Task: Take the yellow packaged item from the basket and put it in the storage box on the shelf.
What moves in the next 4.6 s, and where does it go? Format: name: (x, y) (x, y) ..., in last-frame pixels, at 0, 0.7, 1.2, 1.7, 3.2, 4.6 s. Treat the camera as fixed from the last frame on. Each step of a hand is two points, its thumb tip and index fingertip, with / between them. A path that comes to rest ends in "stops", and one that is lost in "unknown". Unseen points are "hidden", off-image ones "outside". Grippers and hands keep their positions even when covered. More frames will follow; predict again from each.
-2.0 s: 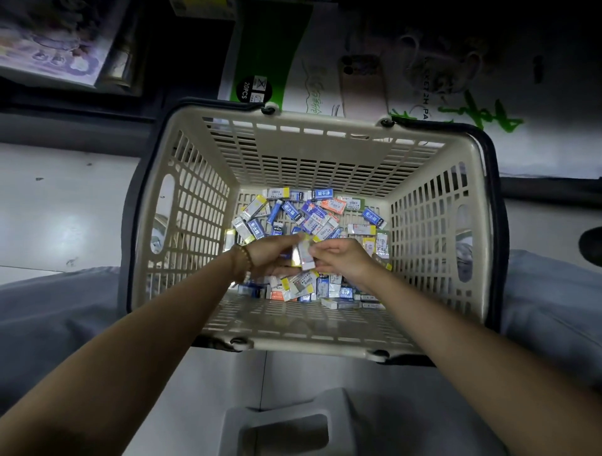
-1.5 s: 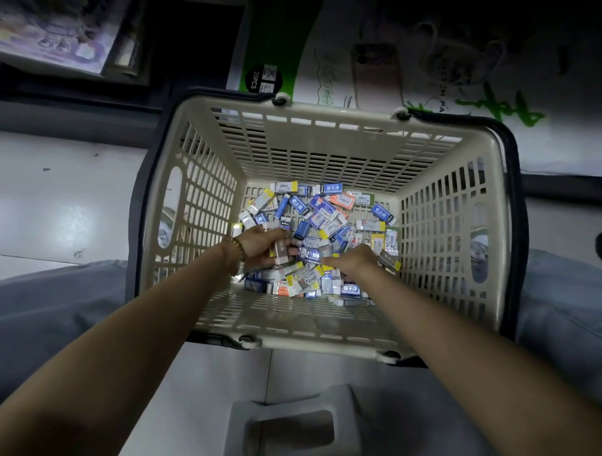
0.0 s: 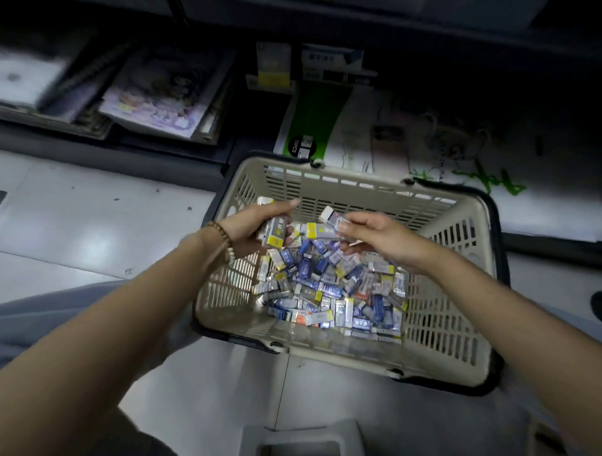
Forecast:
bunch of yellow-and-white erasers: (274, 230) (192, 27) outside outside outside outside
yellow-and-white packaged eraser: (335, 220) outside outside outside outside outside
left hand: (301, 207)/(294, 218) outside outside outside outside outside
right hand: (336, 229)/(328, 232) outside outside outside outside outside

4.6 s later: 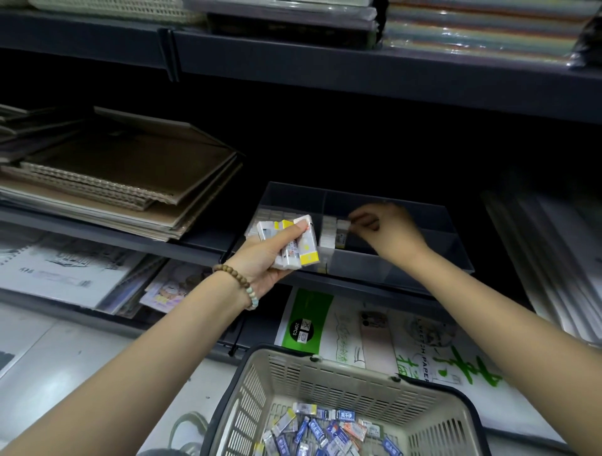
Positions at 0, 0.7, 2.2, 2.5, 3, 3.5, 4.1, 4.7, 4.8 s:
bunch of yellow-and-white erasers: (291, 244) (289, 255) (290, 242) (293, 246) (291, 232) (345, 271) (349, 237) (341, 248) (341, 247)
yellow-and-white packaged eraser: (307, 241) (338, 245) (347, 234) (343, 233) (345, 232) (346, 230) hidden hidden hidden
left hand: (308, 225)/(305, 229) (302, 222)/(298, 243) (306, 231)/(314, 231) (306, 231)/(319, 233) (302, 211)/(315, 223) (350, 270)/(354, 259) (324, 251)/(319, 224) stops
right hand: (352, 223)/(347, 216) (332, 248)/(328, 235) (343, 239)/(343, 221) (346, 232)/(351, 220) (348, 229)/(350, 230) (351, 259)/(349, 244) (351, 233)/(349, 216) (337, 240)/(343, 236) (339, 235)/(344, 234)

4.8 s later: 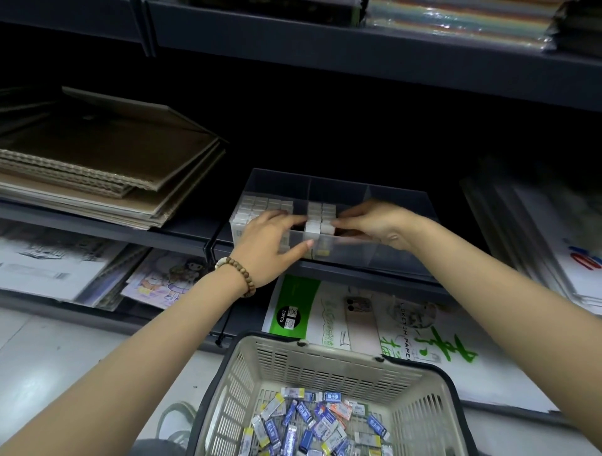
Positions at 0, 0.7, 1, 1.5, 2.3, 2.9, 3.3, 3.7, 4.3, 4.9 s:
bunch of yellow-and-white erasers: hidden hidden hidden (335, 439) (317, 435) (300, 450) outside (275, 455) outside (287, 449)
left hand: (311, 239)/(307, 212) (318, 335)/(313, 297) (311, 434)/(304, 405) (342, 448)/(332, 429) (330, 425)/(325, 440) (309, 437)/(299, 440) outside/(305, 452) outside (312, 443)/(306, 446) (305, 429)/(301, 446)
right hand: (324, 221)/(330, 220) (366, 290)/(362, 277) (364, 438)/(364, 425) (363, 454)/(370, 427) (366, 436)/(368, 432) outside (317, 447)/(313, 448) outside (326, 447)/(317, 439) outside

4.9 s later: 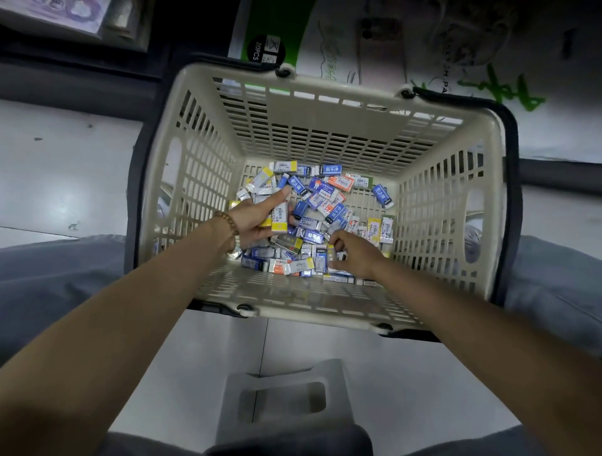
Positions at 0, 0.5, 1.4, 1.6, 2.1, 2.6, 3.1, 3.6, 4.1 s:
bunch of yellow-and-white erasers: (274, 212) (269, 211) outside outside hidden hidden hidden hidden hidden
yellow-and-white packaged eraser: (332, 254) (327, 225) outside outside hidden outside outside hidden hidden
left hand: (294, 190)/(292, 210) (287, 201)/(282, 210) outside unknown
right hand: (328, 265)/(330, 245) (332, 219)/(332, 212) outside outside unknown

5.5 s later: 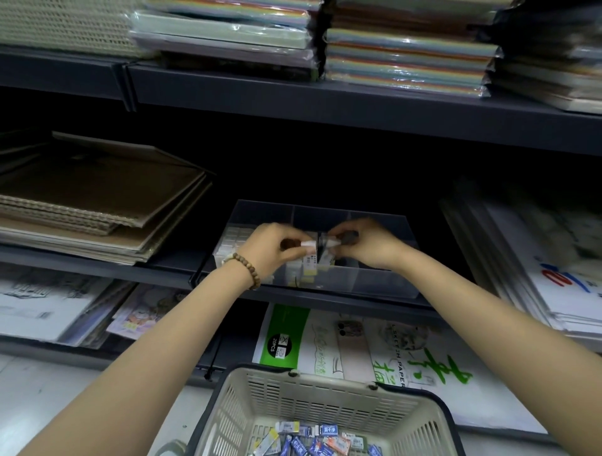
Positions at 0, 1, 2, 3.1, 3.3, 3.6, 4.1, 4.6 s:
left hand: (314, 248)/(311, 236) (302, 281)/(301, 256) outside outside outside outside outside outside
right hand: (328, 250)/(325, 233) (333, 256)/(336, 240) outside outside outside outside outside outside

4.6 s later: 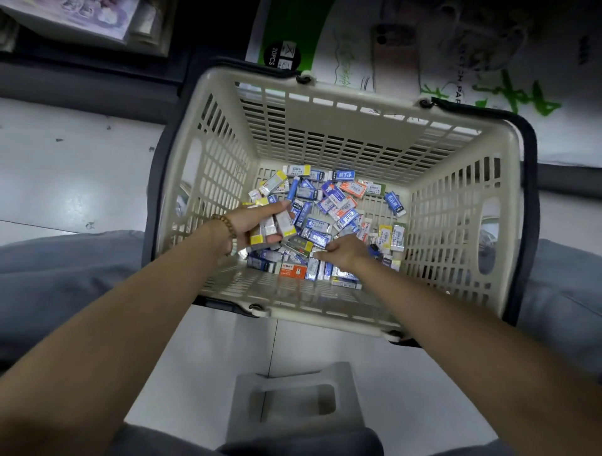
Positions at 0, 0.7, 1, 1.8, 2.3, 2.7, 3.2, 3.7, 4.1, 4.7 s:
bunch of yellow-and-white erasers: (271, 226) (283, 228) (253, 212) (262, 187) (261, 185) (266, 181) outside hidden hidden hidden
yellow-and-white packaged eraser: (297, 170) (297, 170) (297, 170) (297, 170) (288, 172) (306, 166) outside hidden hidden hidden
left hand: (290, 205)/(290, 217) (311, 209)/(286, 212) (272, 193)/(265, 205) (271, 180)/(260, 181) (276, 182)/(262, 181) (278, 172)/(260, 178) outside unknown
right hand: (315, 251)/(328, 258) (336, 213)/(336, 207) (308, 209)/(315, 204) (308, 169)/(316, 167) (292, 177)/(300, 178) (306, 179)/(303, 173) outside unknown

